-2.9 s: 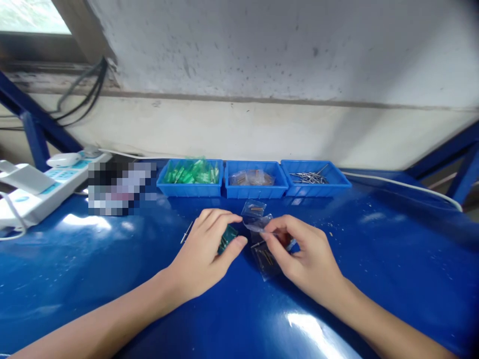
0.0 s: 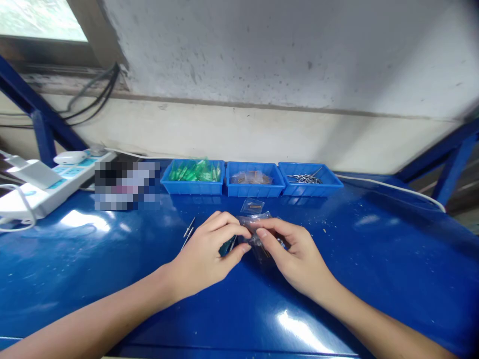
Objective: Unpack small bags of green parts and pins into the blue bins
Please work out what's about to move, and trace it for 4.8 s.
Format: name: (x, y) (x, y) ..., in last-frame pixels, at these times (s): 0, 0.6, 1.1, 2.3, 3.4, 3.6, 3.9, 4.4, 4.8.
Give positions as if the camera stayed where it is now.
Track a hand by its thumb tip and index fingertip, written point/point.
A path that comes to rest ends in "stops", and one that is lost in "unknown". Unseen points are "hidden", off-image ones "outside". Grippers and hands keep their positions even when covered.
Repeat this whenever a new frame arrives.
small clear bag with brass part: (254, 226) (248, 220) (259, 223) (382, 168) hidden hidden hidden hidden hidden
thin metal pin: (232, 244) hidden hidden hidden (242, 230) (245, 231) (248, 231) hidden hidden
thin metal pin: (187, 238) (187, 238) (187, 238) hidden hidden hidden hidden (191, 229) (196, 226)
left hand: (246, 243)/(252, 239) (238, 231)/(244, 236) (249, 251)/(258, 242) (239, 246)/(230, 243) (236, 235)/(240, 230) (234, 232)/(238, 233) (232, 232)/(236, 238) (196, 234)/(197, 224) (202, 222)/(194, 228)
right hand: (259, 231)/(248, 228) (258, 236)/(250, 234) (261, 227)/(264, 213) (336, 178)/(358, 158) (254, 228)/(252, 232) (248, 234)/(249, 230) (259, 233)/(255, 232) (309, 185)/(312, 191) (263, 217)/(259, 211)

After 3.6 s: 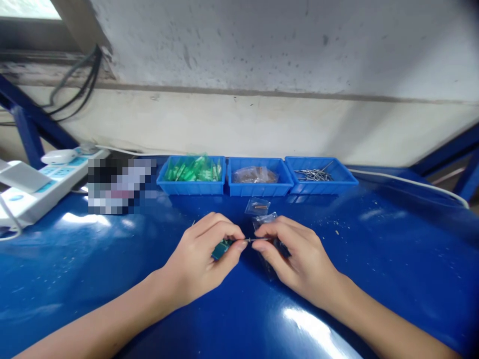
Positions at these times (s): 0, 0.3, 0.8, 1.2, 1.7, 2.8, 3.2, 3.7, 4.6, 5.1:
green plastic bag of parts: (220, 250) (220, 250) (220, 250) (220, 250) (220, 250) (220, 250) (220, 250) (220, 250) (220, 250) (226, 232)
thin metal pin: hidden hidden (189, 236) (195, 231) (202, 226) (241, 245) (248, 243) (241, 243) (247, 248) hidden
left hand: (237, 241)/(241, 243) (234, 242)/(239, 248) (194, 240)/(196, 229) (200, 227)/(193, 234) (194, 227)/(189, 230) (238, 246)/(238, 244) (236, 242)/(236, 246) (235, 244)/(238, 247) (237, 242)/(237, 254) (231, 248)/(224, 215)
right hand: (253, 244)/(254, 238) (267, 244)/(261, 243) (320, 184)/(323, 191) (269, 222)/(263, 214) (268, 226)/(262, 219) (258, 245)/(255, 248) (259, 247)/(248, 244) (255, 250)/(254, 248) (254, 258)/(248, 253) (387, 170)/(385, 159)

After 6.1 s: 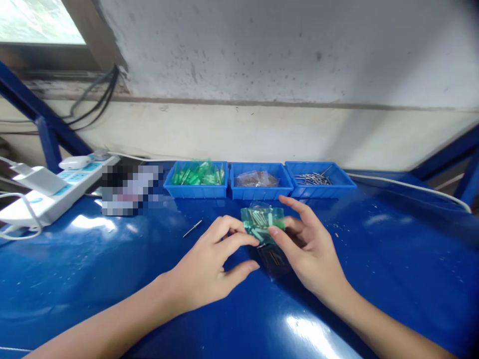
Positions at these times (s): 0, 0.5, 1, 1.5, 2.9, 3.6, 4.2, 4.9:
green plastic bag of parts: (262, 223) (247, 224) (245, 243) (260, 246) (251, 245) (183, 174) hidden hidden
thin metal pin: (192, 228) (192, 228) (192, 228) (192, 228) (192, 228) (192, 228) (217, 231) (251, 235)
left hand: (252, 261)/(260, 243) (236, 231)/(239, 227) (227, 218)/(247, 235) (243, 257)/(262, 265) (246, 234)/(244, 243) (181, 172)/(176, 168) (207, 224)/(198, 225) (249, 235)/(253, 234)
right hand: (274, 229)/(278, 202) (265, 246)/(256, 227) (271, 246)/(248, 230) (265, 238)/(257, 261) (278, 244)/(254, 238) (270, 243)/(258, 227) (263, 247)/(252, 232) (265, 238)/(262, 244)

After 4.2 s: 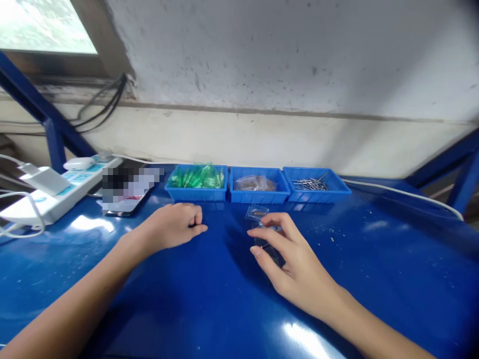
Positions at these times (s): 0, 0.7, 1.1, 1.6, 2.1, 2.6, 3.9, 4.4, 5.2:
small clear bag with brass part: hidden hidden hidden hidden hidden hidden (284, 232) (274, 217) (253, 232)
small clear bag with brass pins: hidden hidden hidden hidden hidden hidden (272, 260) (257, 255) (258, 252)
thin metal pin: (214, 234) (248, 237) (255, 255) (256, 260) (251, 246) (252, 243) hidden hidden hidden
left hand: (206, 227)/(196, 228) (246, 238)/(250, 237) (243, 249)/(252, 253) (246, 255)/(253, 265) (245, 249)/(250, 247) (239, 235)/(238, 246) (269, 268)/(278, 247) (255, 236)/(264, 241) (253, 239)/(257, 244)
right hand: (259, 249)/(248, 235) (261, 241)/(258, 247) (256, 266)/(266, 274) (254, 271)/(268, 277) (259, 248)/(258, 254) (258, 250)/(254, 246) (281, 240)/(276, 217) (287, 226)/(286, 228) (269, 242)/(253, 232)

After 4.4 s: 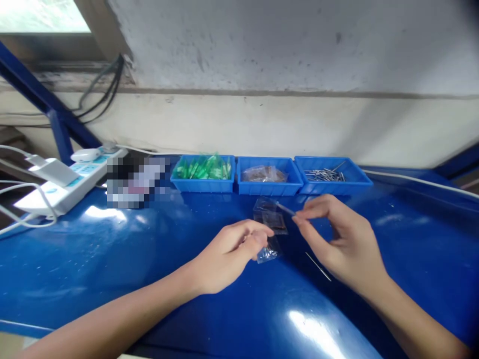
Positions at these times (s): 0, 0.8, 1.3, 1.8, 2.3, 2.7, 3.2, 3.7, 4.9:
small clear bag with brass part: (285, 210) (262, 226) (268, 233) (264, 230) (271, 228) (268, 227) (265, 226) (289, 203) hidden
small clear bag with brass pins: (266, 250) (267, 248) (267, 248) (267, 248) (267, 248) (267, 248) (267, 248) (267, 248) (264, 216)
left hand: (265, 231)/(274, 236) (262, 233)/(266, 239) (255, 243)/(264, 245) (256, 229)/(258, 249) (248, 230)/(259, 233) (258, 248)/(268, 243) (254, 231)/(263, 226) (267, 246)/(268, 209) (253, 225)/(259, 223)
right hand: (300, 221)/(299, 223) (280, 238)/(262, 226) (278, 235)/(273, 238) (283, 239)/(268, 230) (278, 232)/(273, 248) (279, 236)/(274, 243) (284, 237)/(272, 226) (301, 205)/(293, 198) (278, 212)/(270, 206)

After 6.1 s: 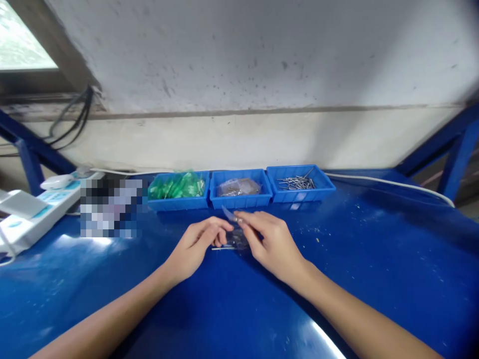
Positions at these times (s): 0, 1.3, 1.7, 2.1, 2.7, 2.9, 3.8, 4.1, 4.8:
small clear bag with brass pins: (231, 215) (236, 216) (240, 217) (242, 216) (211, 142) (228, 139) (219, 142) (227, 138) (224, 139)
left hand: (219, 222)/(232, 230) (224, 211)/(237, 221) (233, 225)/(237, 222) (230, 223)/(241, 227) (204, 128)/(210, 134) (219, 138)/(227, 131) (211, 124)/(217, 145) (207, 131)/(225, 122) (215, 142)/(215, 123)
right hand: (245, 223)/(232, 218) (249, 228)/(242, 225) (243, 234)/(239, 229) (247, 223)/(246, 229) (214, 130)/(211, 145) (234, 114)/(226, 154) (242, 134)/(213, 125) (246, 96)/(227, 135) (237, 137)/(225, 137)

